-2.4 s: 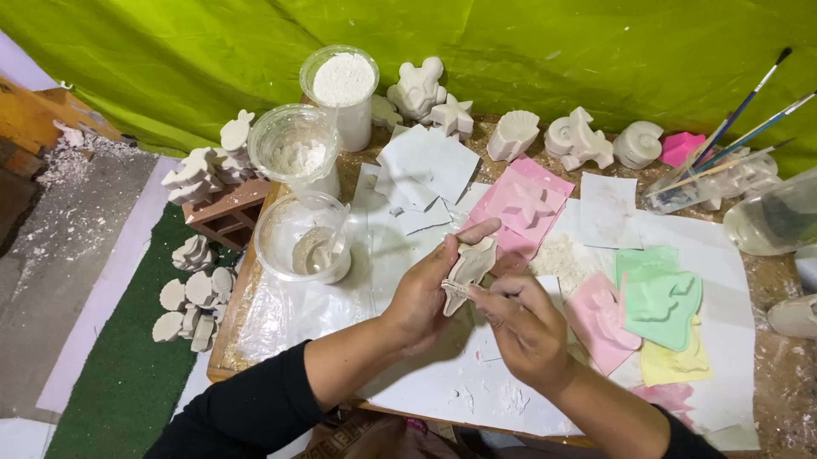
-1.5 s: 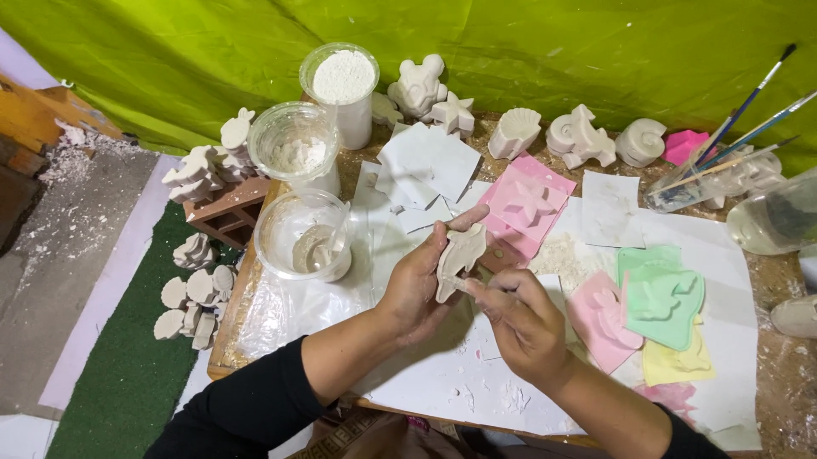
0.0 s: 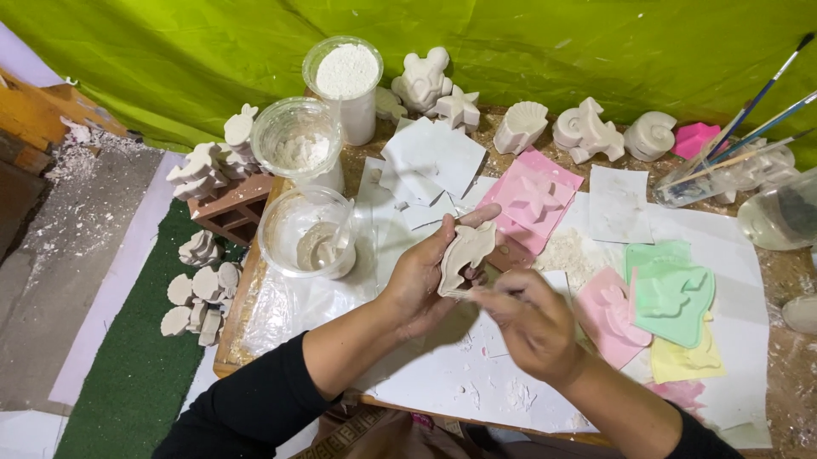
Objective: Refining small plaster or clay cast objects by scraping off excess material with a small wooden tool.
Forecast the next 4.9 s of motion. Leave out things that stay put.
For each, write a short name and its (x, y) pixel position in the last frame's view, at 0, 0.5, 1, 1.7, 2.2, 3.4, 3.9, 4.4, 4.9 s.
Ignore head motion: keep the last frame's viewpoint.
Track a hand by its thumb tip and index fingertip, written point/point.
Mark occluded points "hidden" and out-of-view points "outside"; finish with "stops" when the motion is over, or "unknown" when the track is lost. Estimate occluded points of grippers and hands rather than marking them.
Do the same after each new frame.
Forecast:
dolphin-shaped plaster cast: (465, 255) (448, 244) (448, 247) (452, 248) (463, 257) (472, 265) stops
flat wooden scraping stick: (475, 296) (459, 299) (473, 285) (503, 270) (481, 274) (508, 259) (497, 265) (513, 257) (510, 254)
left hand: (450, 216)/(498, 212) (421, 216)/(461, 196) (420, 216)/(463, 194) (430, 216)/(472, 199) (439, 224)/(488, 205) (454, 228)/(499, 212) (450, 230)/(494, 217) (459, 238)/(503, 224) (455, 238)/(497, 220)
right hand: (494, 302)/(479, 290) (470, 313)/(457, 288) (477, 299)/(471, 272) (513, 283)/(500, 260) (487, 281)/(482, 276) (510, 268)/(504, 267) (503, 282)/(496, 262) (518, 274)/(517, 250) (516, 272)/(515, 252)

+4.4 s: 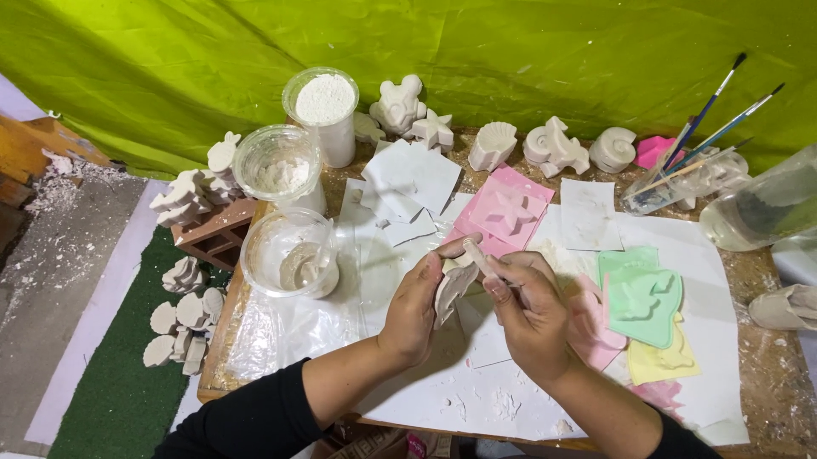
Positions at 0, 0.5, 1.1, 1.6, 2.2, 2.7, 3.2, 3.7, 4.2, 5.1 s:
dolphin-shaped plaster cast: (453, 283) (450, 282) (451, 278) (454, 279) (439, 267) (446, 277) (448, 278) (462, 279) (471, 287) (473, 269)
flat wooden scraping stick: (486, 269) (484, 266) (464, 290) (480, 274) (460, 303) (481, 280) (453, 301) (500, 276) (511, 282) (523, 254)
left hand: (434, 253)/(476, 237) (430, 253)/(471, 235) (429, 248)/(472, 232) (434, 248)/(477, 235) (415, 235)/(461, 217) (424, 241)/(472, 229) (427, 245)/(473, 233) (471, 294)/(424, 214) (498, 306)/(448, 234) (462, 259)/(490, 249)
right hand: (492, 285)/(490, 262) (491, 283)/(488, 264) (469, 304)/(464, 280) (482, 290)/(479, 271) (463, 315)/(453, 301) (480, 297)/(476, 286) (462, 316)/(455, 295) (500, 288)/(500, 263) (484, 297)/(492, 265) (530, 265)/(526, 254)

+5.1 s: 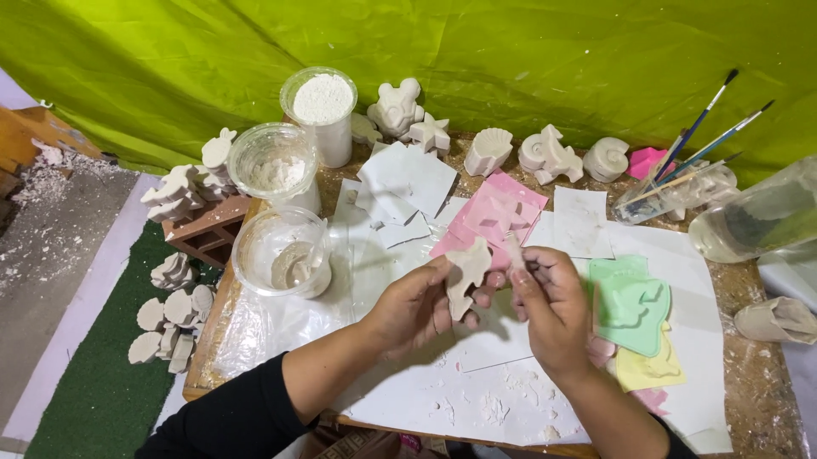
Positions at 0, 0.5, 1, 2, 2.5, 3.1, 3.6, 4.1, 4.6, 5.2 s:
dolphin-shaped plaster cast: (466, 273) (459, 288) (456, 288) (452, 276) (444, 274) (442, 275) (450, 282) (454, 282) (450, 271) (445, 270)
flat wooden scraping stick: (516, 260) (503, 276) (495, 280) (480, 287) (456, 294) (472, 287) (490, 278) (494, 283) (477, 291) (458, 297)
left hand: (455, 263)/(483, 253) (451, 258)/(476, 281) (451, 256)/(474, 283) (442, 248)/(448, 295) (433, 246)/(450, 289) (432, 246)/(449, 287) (443, 256)/(450, 288) (445, 256)/(443, 287) (435, 252)/(443, 284) (432, 247)/(443, 285)
right hand: (522, 271)/(519, 259) (507, 280)/(503, 263) (506, 286)/(495, 272) (484, 297)/(479, 283) (478, 310)/(463, 296) (485, 303)/(471, 289) (496, 293)/(495, 269) (500, 294)/(499, 273) (480, 308)/(470, 293) (470, 306)/(460, 293)

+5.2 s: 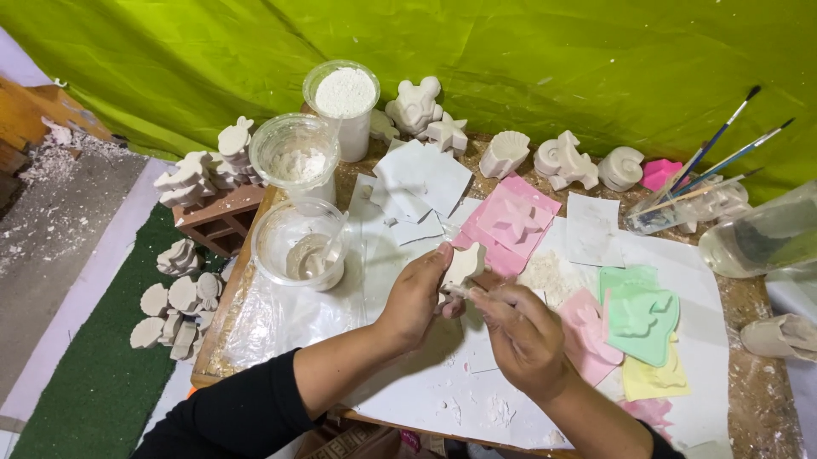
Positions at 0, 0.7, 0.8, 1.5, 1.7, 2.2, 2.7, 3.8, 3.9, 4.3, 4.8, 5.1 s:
flat wooden scraping stick: (475, 296) (479, 292) (476, 290) (477, 303) (487, 306) (484, 295) (491, 287) (495, 294) (495, 296) (492, 299) (493, 294) (502, 291)
left hand: (450, 246)/(458, 283) (444, 245)/(467, 269) (441, 244)/(460, 267) (457, 256)/(486, 263) (462, 256)/(490, 263) (460, 251)/(489, 244) (460, 251)/(482, 239) (455, 248)/(482, 250) (457, 249)/(482, 247) (456, 249)/(482, 244) stops
right hand: (485, 306)/(478, 292) (491, 293)/(466, 289) (489, 294)/(466, 289) (485, 311)/(477, 304) (493, 313)/(487, 305) (499, 299)/(484, 290) (511, 290)/(492, 279) (511, 295)/(486, 292) (510, 296)/(487, 294) (503, 308)/(481, 301) (508, 295)/(486, 292) (511, 295)/(494, 291)

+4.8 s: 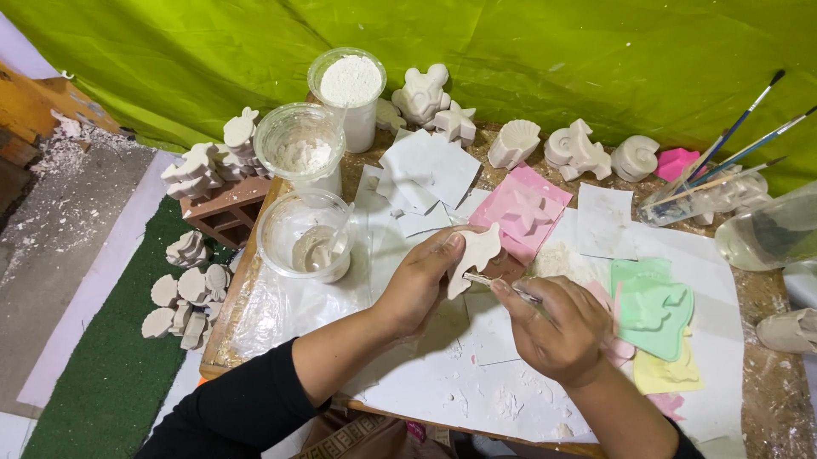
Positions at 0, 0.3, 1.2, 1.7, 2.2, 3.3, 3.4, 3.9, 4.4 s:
dolphin-shaped plaster cast: (474, 256) (474, 256) (477, 258) (486, 254) (477, 250) (495, 258) (495, 264) (496, 266) (492, 259)
flat wooden scraping stick: (502, 287) (511, 284) (511, 281) (507, 278) (504, 281) (533, 266) (525, 258) (516, 283) (499, 295)
left hand: (462, 238)/(487, 230) (463, 239)/(487, 231) (465, 241)/(489, 239) (470, 242)/(483, 229) (466, 241)/(475, 221) (482, 250)/(493, 221) (486, 255)/(497, 227) (485, 255)/(501, 229) (477, 257)/(497, 228)
right hand: (518, 288)/(495, 284) (521, 288)/(503, 283) (519, 285)/(507, 278) (522, 285)/(508, 277) (520, 283)/(503, 277) (545, 280)/(533, 261) (542, 273)/(528, 252) (524, 286)/(510, 271) (515, 302)/(501, 283)

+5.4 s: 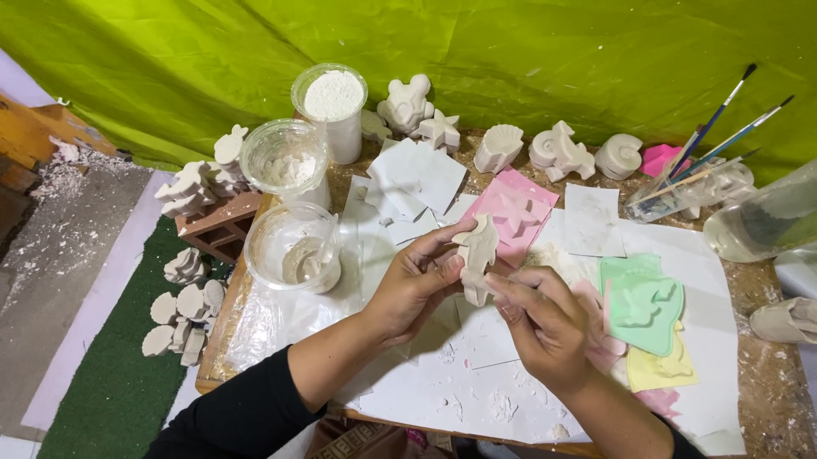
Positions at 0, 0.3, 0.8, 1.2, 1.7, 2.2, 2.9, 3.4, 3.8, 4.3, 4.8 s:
dolphin-shaped plaster cast: (476, 256) (474, 256) (472, 254) (464, 245) (477, 261) (484, 272) (452, 233) (453, 243) (463, 257) (446, 242) (440, 235)
flat wooden scraping stick: (489, 286) (485, 294) (485, 296) (494, 291) (498, 293) (507, 285) (480, 316) (478, 338) stops
left hand: (461, 262)/(473, 224) (459, 262)/(472, 224) (456, 257)/(470, 223) (449, 250)/(462, 213) (460, 263)/(476, 230) (470, 276)/(484, 238) (441, 238)/(441, 206) (469, 269)/(442, 225) (451, 250)/(440, 232) (430, 233)/(424, 220) (423, 224)/(419, 214)
right hand: (500, 302)/(496, 276) (499, 304)/(489, 282) (503, 306)/(494, 286) (510, 298)/(499, 280) (505, 301)/(494, 282) (516, 294)/(503, 278) (493, 310)/(482, 311) (458, 292)/(473, 236) (465, 293)/(470, 236) (484, 174)/(474, 145) (508, 159)/(499, 153)

